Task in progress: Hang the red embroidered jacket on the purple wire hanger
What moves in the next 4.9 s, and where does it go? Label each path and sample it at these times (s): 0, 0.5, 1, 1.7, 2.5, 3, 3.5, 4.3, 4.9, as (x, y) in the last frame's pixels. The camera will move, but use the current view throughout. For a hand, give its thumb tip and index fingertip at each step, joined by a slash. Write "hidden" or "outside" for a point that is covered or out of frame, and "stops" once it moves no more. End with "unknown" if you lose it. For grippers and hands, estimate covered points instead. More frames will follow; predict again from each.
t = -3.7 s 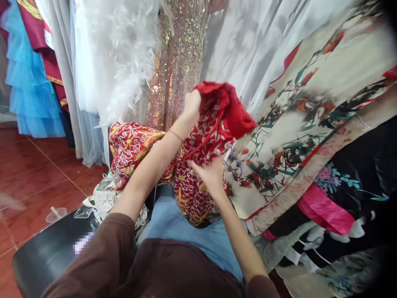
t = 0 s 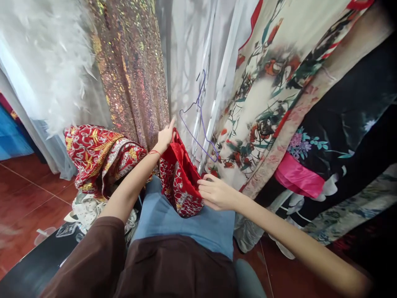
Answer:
red embroidered garment with plain red band: (181, 182) (197, 174) (200, 170) (207, 165) (197, 167) (192, 167) (190, 160) (187, 161) (183, 160)
left hand: (175, 132)/(174, 121) (185, 137)/(184, 130) (185, 137)/(183, 138) (189, 142)/(189, 146) (170, 154)/(165, 148) (158, 126)/(161, 126) unknown
right hand: (201, 195)/(201, 195) (235, 165)/(233, 168) (238, 154)/(235, 155) (222, 124)/(223, 128) (214, 127)/(215, 125) (216, 127)/(216, 125) (215, 128)/(216, 127) (215, 129)/(217, 127) (211, 130)/(214, 127)

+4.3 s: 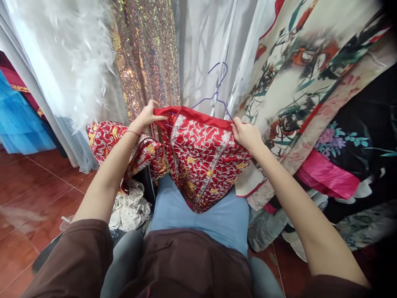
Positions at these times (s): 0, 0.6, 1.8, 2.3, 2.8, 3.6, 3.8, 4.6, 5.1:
red embroidered garment with plain red band: (202, 157) (197, 156) (208, 158) (208, 160) (209, 161) (205, 160) stops
left hand: (166, 118)/(159, 108) (159, 114)/(155, 116) (187, 134)/(188, 122) (179, 125)/(178, 123) (177, 117)/(178, 122) (181, 116)/(181, 112) (181, 113)/(179, 114) (180, 108)/(180, 107) (182, 115)/(173, 117)
right hand: (232, 125)/(234, 122) (228, 125)/(231, 123) (242, 126)/(239, 119) (232, 137)/(237, 123) (201, 129)/(204, 118) (185, 111)/(186, 112) (185, 112)/(185, 112) (179, 107)/(178, 103) (176, 99)/(176, 100)

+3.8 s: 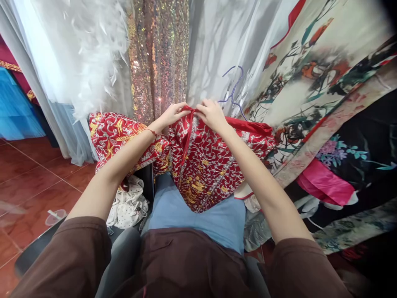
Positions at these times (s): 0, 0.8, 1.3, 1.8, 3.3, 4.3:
right hand: (194, 112)/(194, 112) (190, 106)/(189, 102) (187, 98)/(186, 99) (187, 117)/(185, 112) (195, 90)/(196, 90) (201, 131)/(198, 129)

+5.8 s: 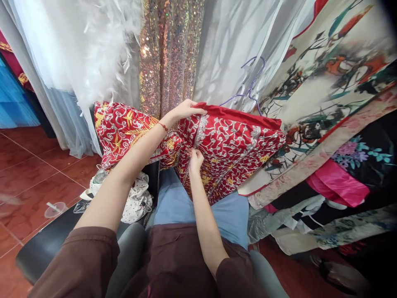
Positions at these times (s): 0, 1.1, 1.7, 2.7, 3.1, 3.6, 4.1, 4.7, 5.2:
red embroidered garment with plain red band: (222, 151) (223, 150) (225, 151) (229, 153) (229, 153) (225, 158) (220, 159) (221, 160) (229, 161)
left hand: (206, 114)/(200, 115) (206, 114)/(200, 115) (205, 113)/(200, 115) (192, 145)/(188, 144) (194, 145)/(194, 146) (195, 142)/(191, 143) (216, 98)/(207, 101) (216, 104)/(208, 116) (205, 124)/(208, 126)
right hand: (192, 148)/(192, 151) (192, 141)/(190, 144) (192, 136)/(191, 139) (195, 136)/(195, 141) unknown

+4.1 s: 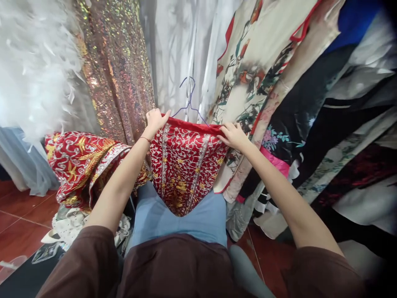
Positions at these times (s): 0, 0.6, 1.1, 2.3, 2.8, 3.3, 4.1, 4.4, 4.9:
red embroidered garment with plain red band: (185, 164) (187, 164) (187, 164) (192, 160) (191, 159) (189, 160) (187, 157) (188, 161) (186, 162)
left hand: (169, 112)/(163, 115) (170, 117)/(167, 128) (158, 137)/(163, 137) (167, 155)/(171, 158) unknown
right hand: (218, 134)/(218, 131) (221, 124)/(225, 124) (176, 139)/(176, 143) (170, 165)/(167, 167) (174, 165)/(172, 163) (174, 173)/(174, 174) (172, 165)/(172, 165) (163, 133)/(163, 135) (161, 142)/(160, 143)

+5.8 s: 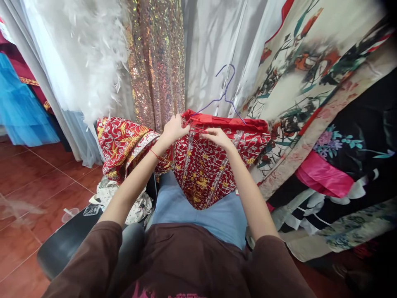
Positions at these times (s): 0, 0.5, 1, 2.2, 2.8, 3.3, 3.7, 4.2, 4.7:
left hand: (188, 126)/(184, 122) (191, 127)/(190, 132) (183, 118)/(183, 117) (187, 111)/(188, 113) (186, 103)/(182, 110) (187, 127)/(185, 127) (191, 115)/(186, 119) (183, 114)/(181, 116) (181, 114)/(181, 115)
right hand: (202, 135)/(202, 137) (188, 133)/(187, 125) (190, 146)/(191, 149) (208, 130)/(207, 131) (192, 121)/(189, 123) (188, 121)/(187, 123) (192, 116)/(191, 117) (211, 120)/(210, 120) (213, 121)/(211, 122)

